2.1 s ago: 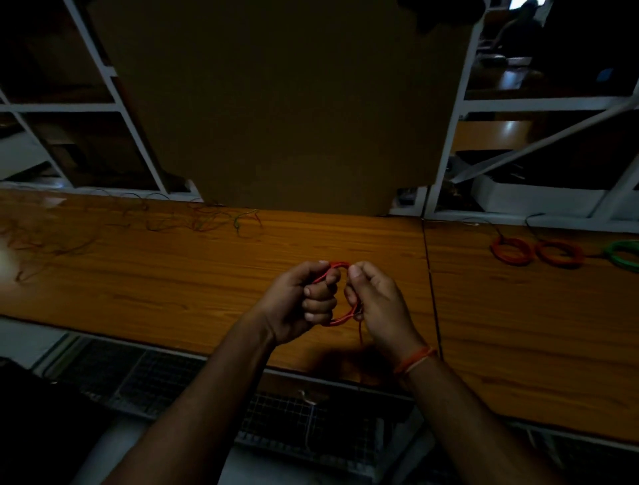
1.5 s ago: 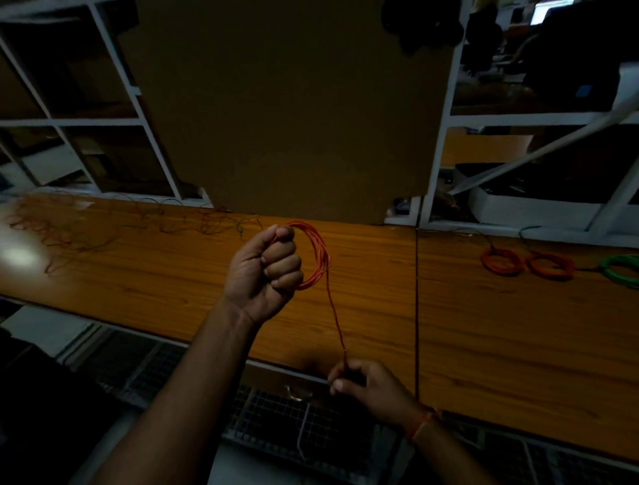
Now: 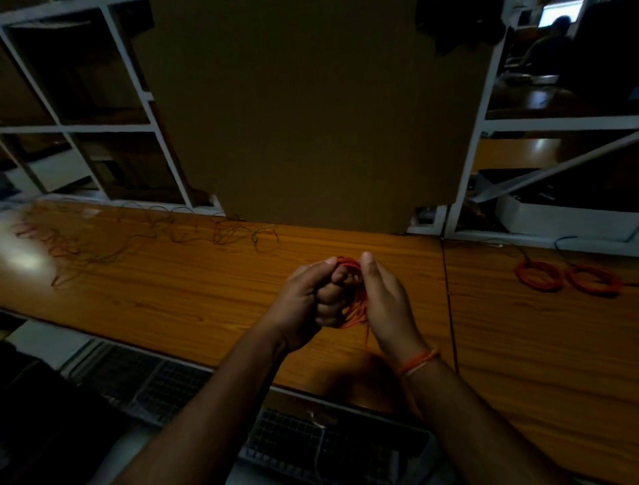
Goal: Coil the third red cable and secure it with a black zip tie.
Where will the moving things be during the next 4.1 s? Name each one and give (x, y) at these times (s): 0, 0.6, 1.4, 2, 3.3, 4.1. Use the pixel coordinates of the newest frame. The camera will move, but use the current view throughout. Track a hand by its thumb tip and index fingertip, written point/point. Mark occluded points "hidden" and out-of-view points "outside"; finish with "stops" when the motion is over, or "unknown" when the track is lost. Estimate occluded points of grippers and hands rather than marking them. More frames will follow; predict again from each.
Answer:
red cable: (350, 293) (344, 292) (287, 270) (319, 296) (335, 308) (278, 265)
left hand: (337, 260)/(340, 281) (332, 259)/(338, 281) (255, 250)/(260, 253) (312, 271)/(322, 291) (321, 273)/(320, 291) (255, 249)/(244, 260)
right hand: (366, 253)/(342, 275) (360, 244)/(353, 283) (385, 342)/(385, 337) (341, 285)/(337, 281) (346, 276)/(338, 298) (370, 359)/(372, 349)

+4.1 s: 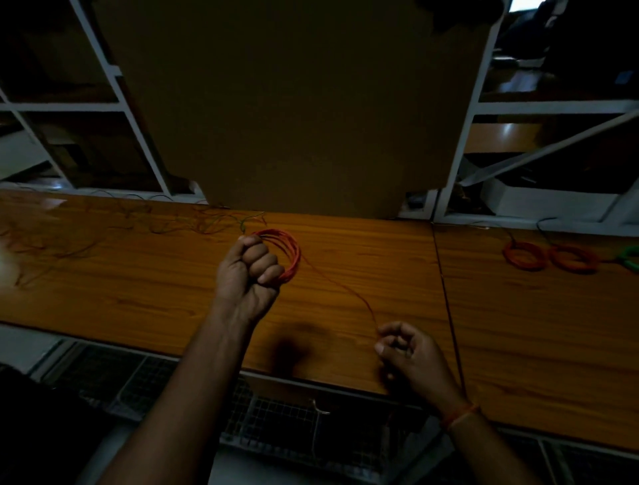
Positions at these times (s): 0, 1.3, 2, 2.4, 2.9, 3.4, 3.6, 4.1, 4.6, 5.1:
red cable: (281, 255) (336, 302) (347, 309) (347, 309) (342, 306) (343, 301) (342, 301) (274, 261) (320, 302) (330, 303)
left hand: (255, 239)/(247, 251) (321, 271)/(335, 291) (334, 274)/(338, 293) (335, 273)/(339, 292) (327, 272)/(336, 289) (322, 266)/(338, 291) (319, 269)/(319, 282) (246, 247)/(247, 256) (315, 274)/(322, 302) (316, 271)/(325, 294)
right hand: (377, 346)/(378, 336) (346, 264)/(356, 267) (358, 258)/(342, 291) (355, 261)/(345, 305) (350, 261)/(330, 300) (358, 258)/(349, 294) (348, 273)/(340, 296) (395, 332)/(394, 328) (352, 276)/(347, 275) (350, 263)/(347, 262)

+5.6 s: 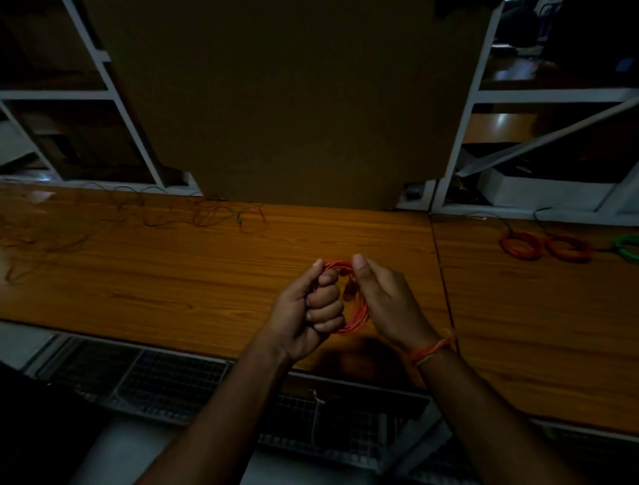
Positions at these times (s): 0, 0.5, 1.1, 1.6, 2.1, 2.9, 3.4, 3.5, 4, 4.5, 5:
red cable: (349, 297) (343, 310) (288, 285) (311, 292) (326, 301) (325, 296) (344, 306) (359, 309) (436, 324) (409, 320) (409, 332)
left hand: (326, 262)/(330, 282) (322, 275)/(329, 299) (257, 272)/(259, 281) (294, 266)/(320, 298) (315, 268)/(323, 291) (305, 267)/(304, 284) (324, 277)/(324, 290) (339, 280)/(338, 294) (412, 295)/(417, 313) (388, 292)/(393, 312) (400, 302)/(391, 325)
right hand: (356, 255)/(347, 282) (348, 269)/(348, 300) (374, 319)/(362, 311) (322, 314)/(319, 311) (326, 275)/(321, 268) (357, 300)/(356, 301) (369, 326)/(367, 321) (385, 326)/(386, 319) (453, 333)/(450, 323) (430, 325)/(423, 313) (432, 319)/(435, 314)

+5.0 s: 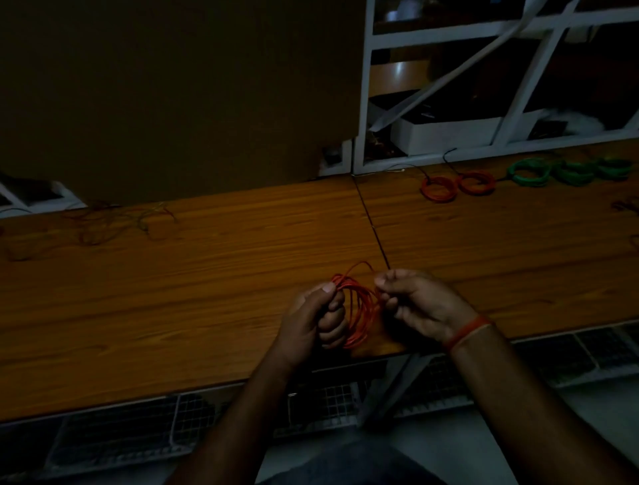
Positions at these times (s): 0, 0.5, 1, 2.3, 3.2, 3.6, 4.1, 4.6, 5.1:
red cable: (356, 308) (379, 304) (467, 297) (547, 263) (574, 265) (562, 261) (560, 259) (556, 250) (574, 247)
left hand: (340, 282)/(337, 308) (354, 279)/(358, 302) (439, 269)/(447, 291) (527, 237)/(531, 240) (561, 230)/(569, 240) (549, 231)/(555, 235) (547, 229)/(553, 232) (527, 229)/(535, 230) (548, 226)/(557, 227)
right hand: (376, 286)/(377, 280) (396, 308)/(382, 299) (493, 259)/(452, 247) (579, 276)/(571, 271) (583, 214)/(582, 215) (579, 226)/(576, 222) (574, 244)/(575, 235) (578, 246)/(570, 244) (597, 231)/(576, 225)

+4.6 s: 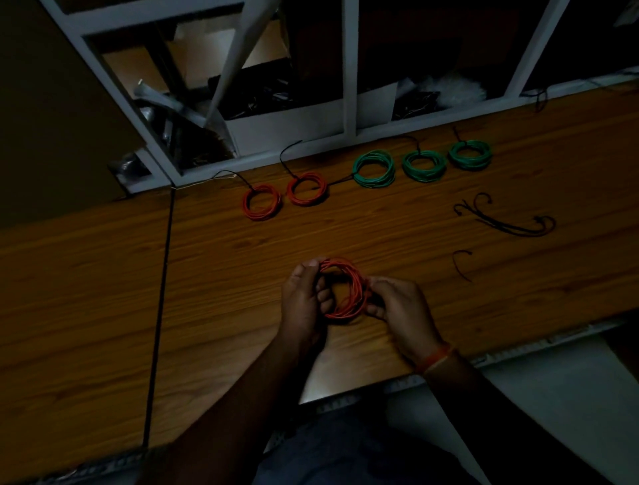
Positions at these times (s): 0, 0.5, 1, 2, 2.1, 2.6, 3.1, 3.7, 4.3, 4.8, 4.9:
red cable: (343, 289) (361, 285) (397, 293) (417, 283) (421, 282) (415, 280) (410, 280) (408, 280) (404, 280) stops
black zip tie: (480, 216) (480, 216) (480, 216) (480, 216) (480, 216) (461, 209) (423, 252) (419, 259) (400, 266) stops
left hand: (317, 262)/(322, 265) (337, 259)/(341, 262) (383, 261)/(385, 267) (406, 249)/(406, 259) (408, 249)/(409, 258) (404, 249)/(404, 257) (402, 250)/(401, 258) (400, 247)/(398, 257) (393, 253)/(385, 241) (397, 252)/(407, 256) (399, 253)/(407, 263)
right hand: (371, 281)/(355, 283) (381, 267)/(373, 253) (415, 276)/(405, 268) (463, 243)/(457, 253) (477, 230)/(475, 228) (461, 208)/(465, 210) (429, 253)/(427, 255) (422, 271)/(416, 256) (405, 258)/(422, 256) (410, 270)/(410, 266) (412, 273)/(411, 268)

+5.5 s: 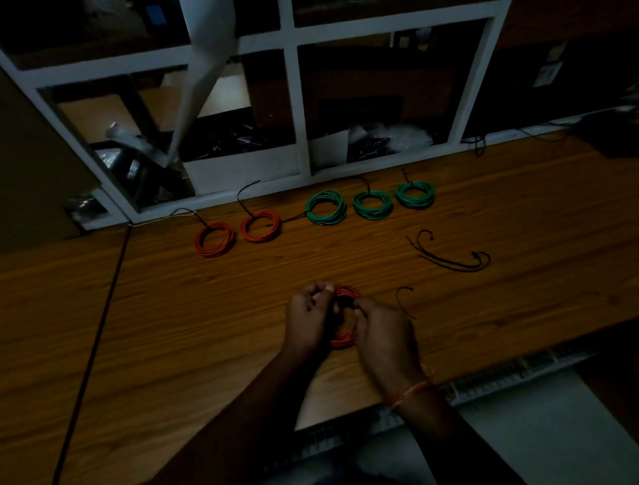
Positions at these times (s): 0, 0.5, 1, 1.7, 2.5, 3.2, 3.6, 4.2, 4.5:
red cable: (340, 317) (340, 315) (341, 319) (341, 322) (343, 325) (345, 331) stops
black zip tie: (343, 301) (339, 300) (338, 295) (340, 299) (355, 285) (355, 284) (345, 291) stops
left hand: (331, 286)/(337, 297) (331, 285)/(321, 272) (331, 289)/(339, 284) (329, 292)/(342, 296) (329, 293)/(334, 298) (348, 288)/(345, 313) stops
right hand: (359, 306)/(352, 299) (358, 312)/(357, 308) (352, 306)/(352, 312) (354, 310)/(359, 318) (352, 292)/(357, 276) (361, 289)/(357, 274) (356, 295)/(350, 286) (356, 295)/(351, 288) (354, 295)/(352, 294)

